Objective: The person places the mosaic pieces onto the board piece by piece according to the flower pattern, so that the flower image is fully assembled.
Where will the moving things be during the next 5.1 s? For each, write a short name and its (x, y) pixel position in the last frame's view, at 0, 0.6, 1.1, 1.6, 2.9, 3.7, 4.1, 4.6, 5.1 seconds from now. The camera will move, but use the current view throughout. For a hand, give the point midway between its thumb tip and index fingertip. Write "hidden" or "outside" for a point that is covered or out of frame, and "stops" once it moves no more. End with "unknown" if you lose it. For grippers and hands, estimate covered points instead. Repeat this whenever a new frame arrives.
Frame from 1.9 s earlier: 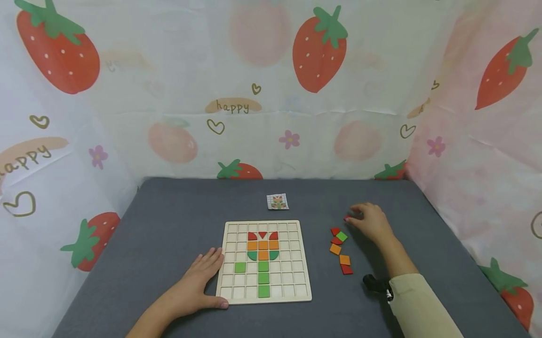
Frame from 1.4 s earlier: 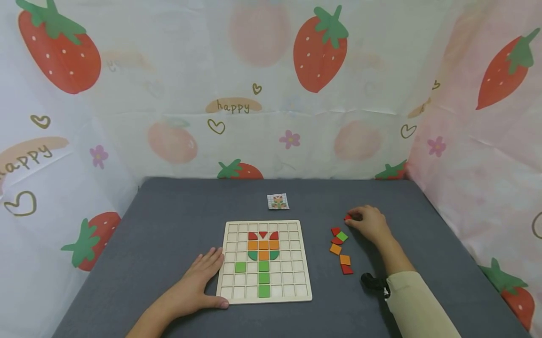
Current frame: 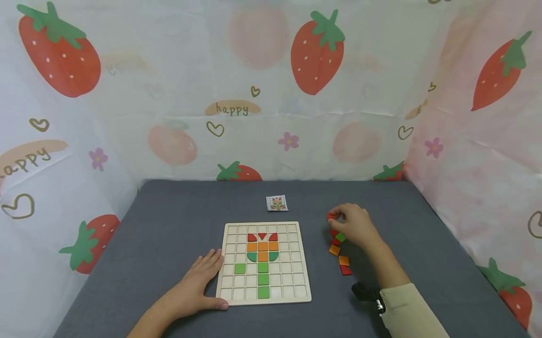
red quarter-circle mosaic piece: (331, 217) (288, 225) (259, 240) (251, 259) (251, 267) stops
right hand: (321, 216) (282, 223) (255, 238) (248, 256) (247, 262) (255, 244) (286, 224) (315, 217) (324, 219)

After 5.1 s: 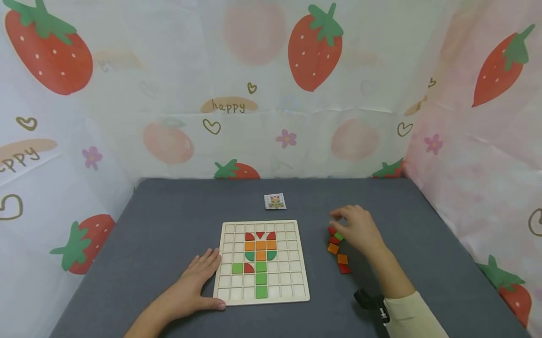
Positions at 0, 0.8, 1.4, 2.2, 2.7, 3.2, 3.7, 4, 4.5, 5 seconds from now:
red quarter-circle mosaic piece: (332, 230) (331, 230) (326, 228) (322, 229) (308, 227) (276, 239) (246, 261) (238, 272) (235, 281) (236, 284)
right hand: (323, 217) (322, 226) (316, 227) (313, 226) (299, 225) (271, 237) (244, 256) (237, 266) (233, 277) (234, 279)

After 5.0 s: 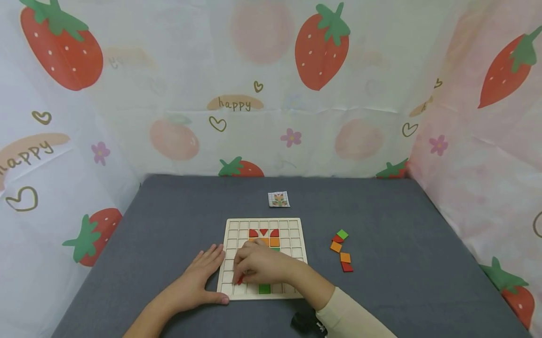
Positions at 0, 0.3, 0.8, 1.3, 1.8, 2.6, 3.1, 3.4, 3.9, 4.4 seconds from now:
right hand: (238, 274) (239, 274) (238, 270) (234, 274) (235, 271) (237, 269) (266, 247) (292, 240) (326, 242) (338, 246)

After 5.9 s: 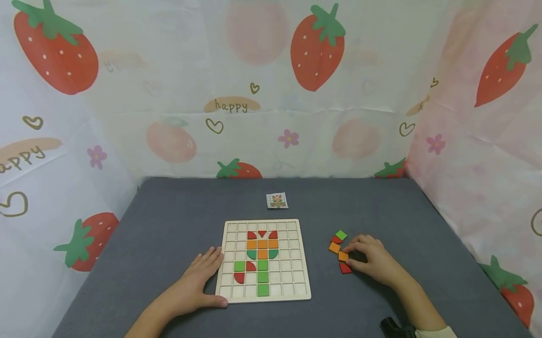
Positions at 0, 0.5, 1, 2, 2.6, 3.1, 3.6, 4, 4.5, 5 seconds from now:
orange square mosaic piece: (343, 255) (340, 242) (312, 238) (260, 259) (253, 274) (252, 279) stops
right hand: (336, 251) (333, 239) (308, 235) (260, 254) (252, 268) (251, 272) (250, 272) (249, 270) (273, 239) (315, 219)

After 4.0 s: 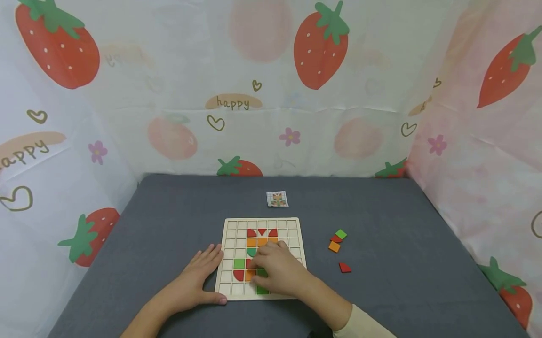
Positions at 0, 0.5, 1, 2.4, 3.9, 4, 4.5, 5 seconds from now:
red quarter-circle mosaic piece: (336, 239) (336, 239) (336, 239) (335, 238) (336, 237) (336, 237) (331, 234) (320, 231)
right hand: (249, 267) (272, 236) (315, 217) (326, 235) (326, 230) (326, 230) (324, 226) (314, 224)

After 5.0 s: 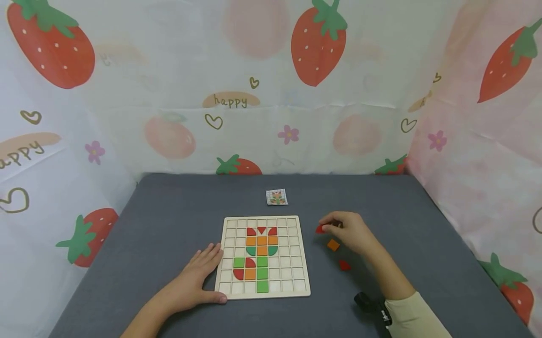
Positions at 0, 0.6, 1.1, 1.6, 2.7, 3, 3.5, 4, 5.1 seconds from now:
red quarter-circle mosaic piece: (320, 229) (296, 236) (280, 245) (276, 252) (273, 261) stops
right hand: (314, 222) (291, 228) (277, 236) (273, 242) (270, 251) (270, 253) (285, 231) (318, 215) (333, 225)

